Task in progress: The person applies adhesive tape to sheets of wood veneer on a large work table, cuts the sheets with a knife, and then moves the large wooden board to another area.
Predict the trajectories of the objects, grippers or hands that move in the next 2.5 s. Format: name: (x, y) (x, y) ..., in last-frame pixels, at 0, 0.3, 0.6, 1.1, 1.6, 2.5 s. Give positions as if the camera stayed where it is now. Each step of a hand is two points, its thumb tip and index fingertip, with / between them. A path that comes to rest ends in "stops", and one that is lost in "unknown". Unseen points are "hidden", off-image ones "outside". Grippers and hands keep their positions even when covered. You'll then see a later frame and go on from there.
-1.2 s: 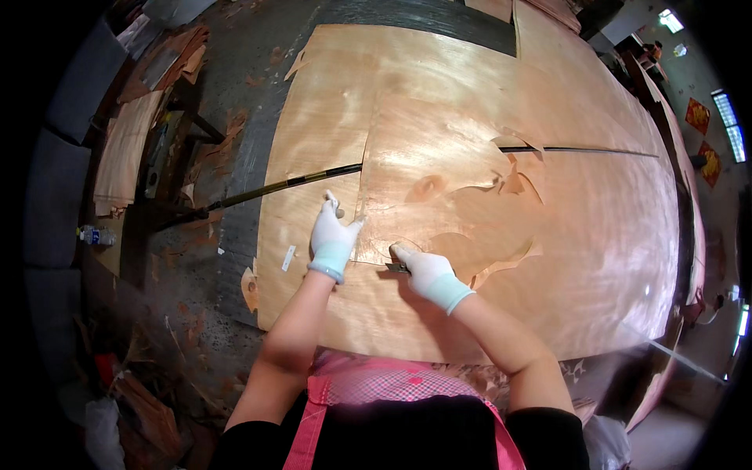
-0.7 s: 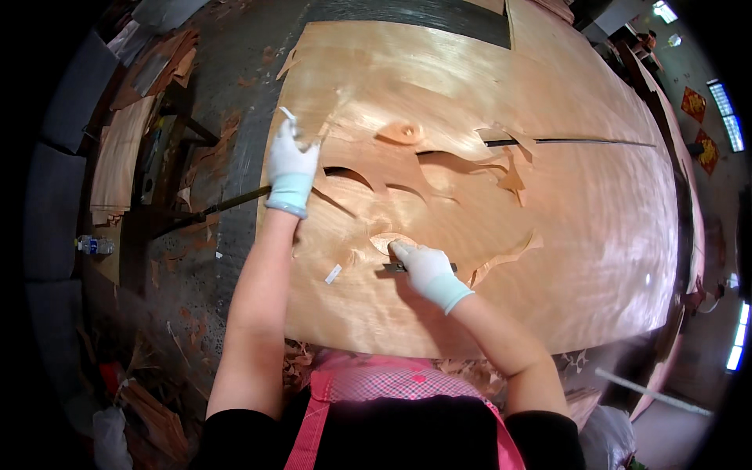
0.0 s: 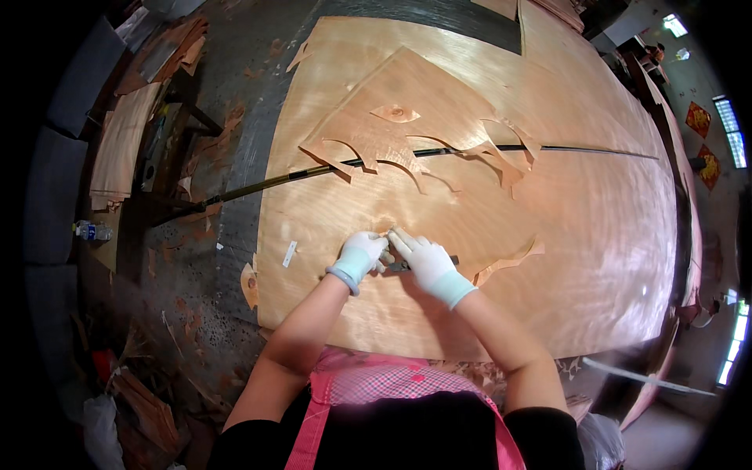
dark flat knife: (418, 264) (422, 264) (424, 266) (437, 280) (423, 286) (457, 352)
veneer piece with curved cut-outs: (405, 117) (405, 117) (405, 117) (405, 117) (405, 117) (431, 129)
white tape strip: hidden (376, 256) (385, 240) (420, 252) stops
left hand: (389, 239)/(391, 245) (373, 263)/(375, 265) (342, 250)/(329, 251) (420, 252)/(420, 259) (359, 228)/(359, 226) (372, 108)/(376, 99)
right hand: (409, 263)/(397, 236) (405, 264)/(388, 238) (404, 265)/(379, 248) (440, 279)/(429, 251) (437, 294)/(412, 265) (460, 359)/(463, 339)

